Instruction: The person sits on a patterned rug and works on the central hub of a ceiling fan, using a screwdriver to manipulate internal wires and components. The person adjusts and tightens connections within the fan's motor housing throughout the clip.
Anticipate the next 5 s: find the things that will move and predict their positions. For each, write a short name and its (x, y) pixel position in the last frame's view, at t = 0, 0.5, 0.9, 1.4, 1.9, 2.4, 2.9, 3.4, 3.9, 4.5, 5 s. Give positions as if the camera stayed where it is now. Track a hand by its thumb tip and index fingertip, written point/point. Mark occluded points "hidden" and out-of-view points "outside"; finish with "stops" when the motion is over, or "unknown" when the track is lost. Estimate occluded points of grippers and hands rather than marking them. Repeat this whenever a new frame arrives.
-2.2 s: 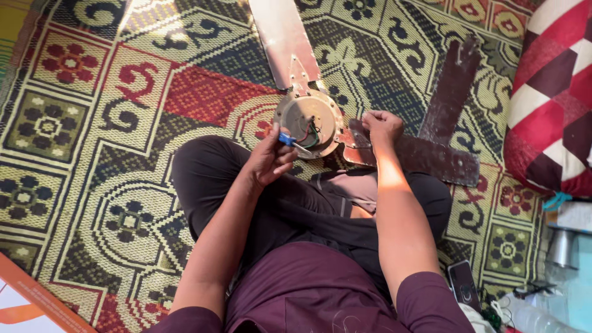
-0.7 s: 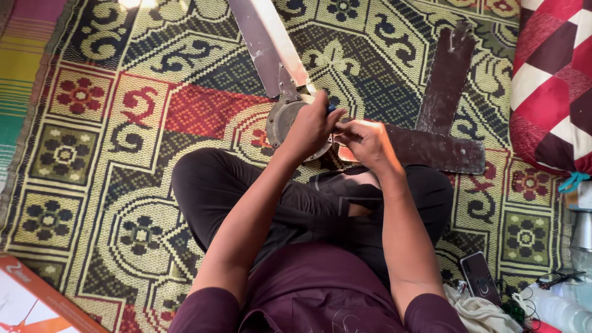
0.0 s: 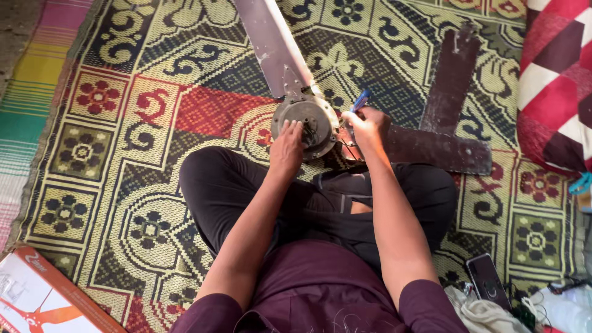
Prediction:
blue-handled screwdriver: (357, 104) (353, 109) (353, 108) (351, 110) (348, 111) (349, 110) (350, 112) (352, 117) (346, 113) stops
left hand: (302, 144)/(298, 123) (305, 148)/(297, 127) (305, 147)/(295, 126) (306, 147)/(296, 128) (342, 103)/(341, 85) (343, 114)/(348, 100) (349, 112)/(346, 103) (362, 110)/(339, 116) (340, 112)/(343, 102) (341, 113)/(342, 104) (340, 108)/(333, 107)
right hand: (346, 114)/(352, 117) (343, 116)/(351, 116) (341, 116)/(348, 115) (340, 117)/(347, 114) (339, 118)/(346, 120) (343, 117)/(345, 117) (340, 118)/(344, 117) (342, 116)/(349, 115) (341, 109)/(340, 109) (342, 108)/(343, 107) (339, 112)/(345, 118)

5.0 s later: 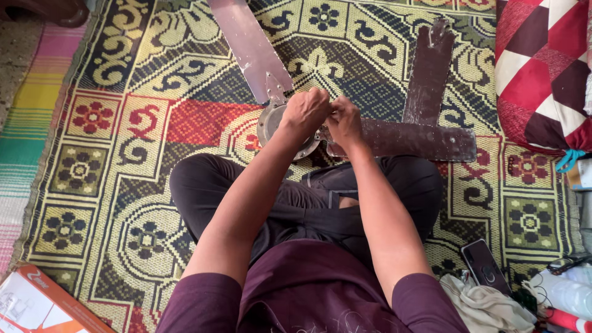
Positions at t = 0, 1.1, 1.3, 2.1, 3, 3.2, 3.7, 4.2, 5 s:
blue-handled screwdriver: (331, 112) (272, 125) (263, 125) (243, 152) (243, 153) (241, 157) (250, 164) (264, 150) (299, 171)
dark brown fan blade: (402, 142) (402, 142) (402, 142) (402, 142) (402, 142) (398, 141) (408, 145) (424, 129) (401, 168)
left hand: (323, 105)/(317, 104) (243, 126)/(253, 138) (238, 129)/(249, 145) (228, 151)/(244, 159) (231, 148)/(245, 159) (230, 152)/(245, 158) (237, 157)/(254, 169) (246, 150)/(262, 151) (324, 168)/(306, 182)
right hand: (324, 109)/(330, 114) (321, 125)/(331, 128) (322, 125)/(333, 133) (351, 107)/(353, 103) (372, 148)/(368, 116) (390, 158)/(391, 117) (359, 142)/(372, 121) (388, 96)/(395, 89) (328, 102)/(337, 114)

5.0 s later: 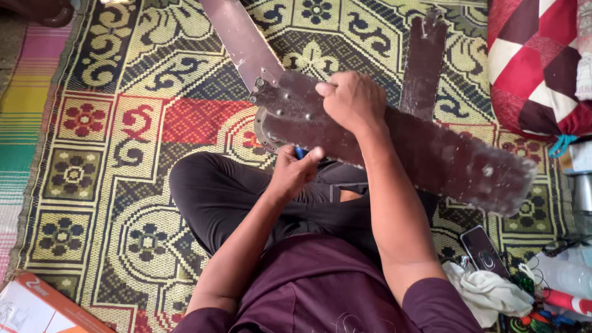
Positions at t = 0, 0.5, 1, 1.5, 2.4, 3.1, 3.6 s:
blue-handled screwdriver: (300, 153) (277, 127) (273, 107) (276, 108) (260, 155) (257, 152) (247, 177)
dark brown fan blade: (393, 142) (360, 128) (333, 122) (418, 70) (420, 60) stops
left hand: (322, 148)/(306, 162) (296, 119)/(285, 135) (290, 101)/(277, 113) (293, 98)/(295, 107) (276, 135)/(268, 145) (274, 138)/(266, 144) (268, 166)/(253, 166)
right hand: (323, 87)/(332, 98) (350, 159)/(391, 96) (362, 222)/(392, 156) (397, 145)/(438, 107) (395, 115)/(428, 89) (348, 97)/(354, 84) (275, 126)/(277, 78)

